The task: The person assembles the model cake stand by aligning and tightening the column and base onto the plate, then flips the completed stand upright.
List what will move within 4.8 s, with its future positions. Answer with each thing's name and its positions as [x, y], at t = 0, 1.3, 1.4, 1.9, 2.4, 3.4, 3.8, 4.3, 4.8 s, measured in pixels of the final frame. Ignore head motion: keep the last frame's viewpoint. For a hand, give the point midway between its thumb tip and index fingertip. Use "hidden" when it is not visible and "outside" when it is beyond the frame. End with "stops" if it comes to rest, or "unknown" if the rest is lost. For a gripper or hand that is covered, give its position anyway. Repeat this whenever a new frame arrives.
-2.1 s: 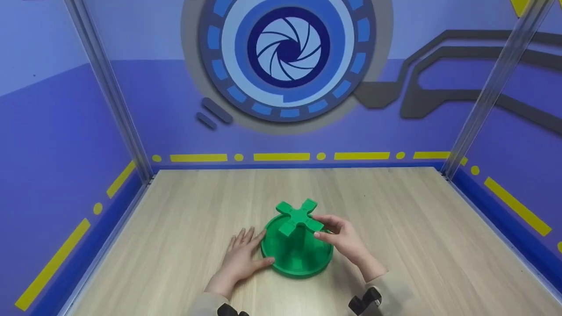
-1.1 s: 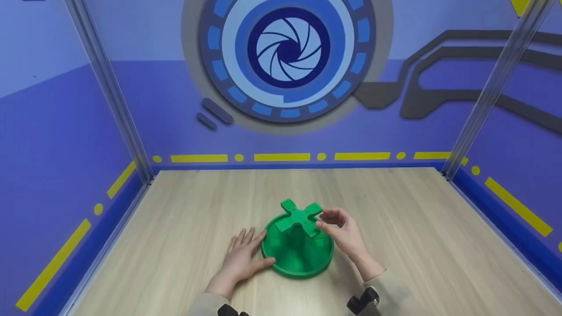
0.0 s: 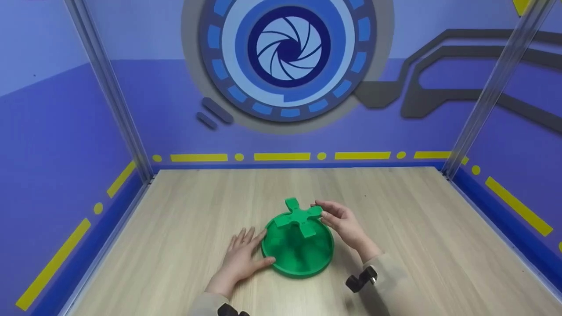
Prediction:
right hand: [321, 211] [319, 225] [318, 226] [316, 230] [311, 232] [325, 211] [321, 209] [322, 215] [322, 222]

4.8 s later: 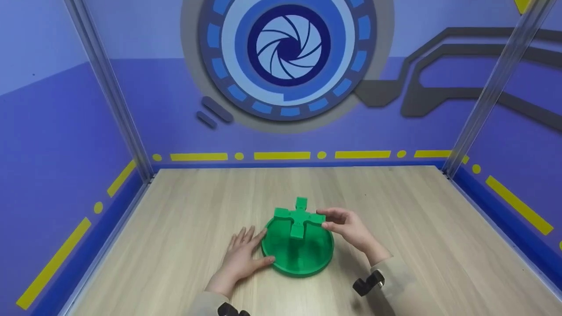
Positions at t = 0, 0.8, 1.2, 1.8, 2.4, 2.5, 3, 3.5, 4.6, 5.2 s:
right hand: [322, 221] [317, 228] [313, 230] [308, 233] [322, 220] [325, 217] [324, 208] [324, 214] [319, 227] [315, 232]

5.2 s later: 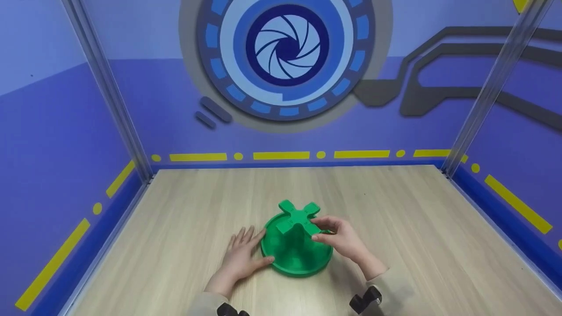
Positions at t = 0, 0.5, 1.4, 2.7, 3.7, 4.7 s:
right hand: [314, 231] [309, 234] [326, 210] [322, 221] [314, 230] [308, 233]

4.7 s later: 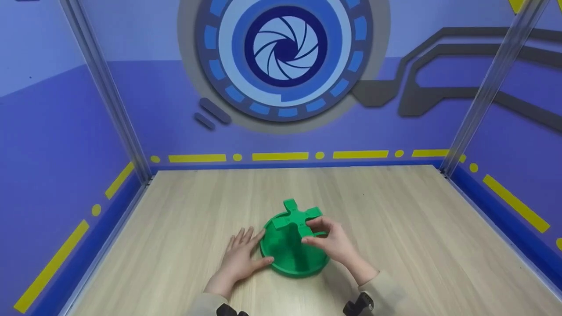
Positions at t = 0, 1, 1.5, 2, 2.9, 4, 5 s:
right hand: [307, 233] [323, 208] [321, 212] [321, 217] [317, 225] [314, 230] [312, 230]

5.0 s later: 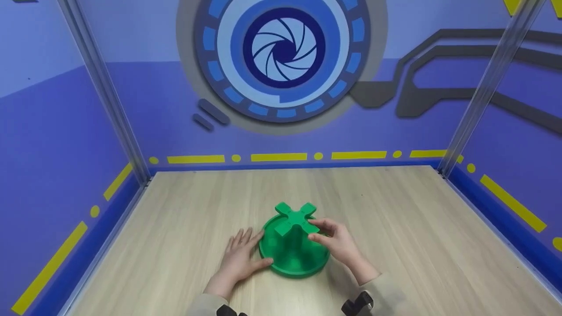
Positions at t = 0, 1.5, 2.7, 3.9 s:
green cross-shaped base with column: [296, 219] [296, 218] [294, 196] hidden
round green plate: [295, 248] [295, 247] [296, 231] [295, 219]
right hand: [311, 231] [326, 250] [329, 231] [336, 216]

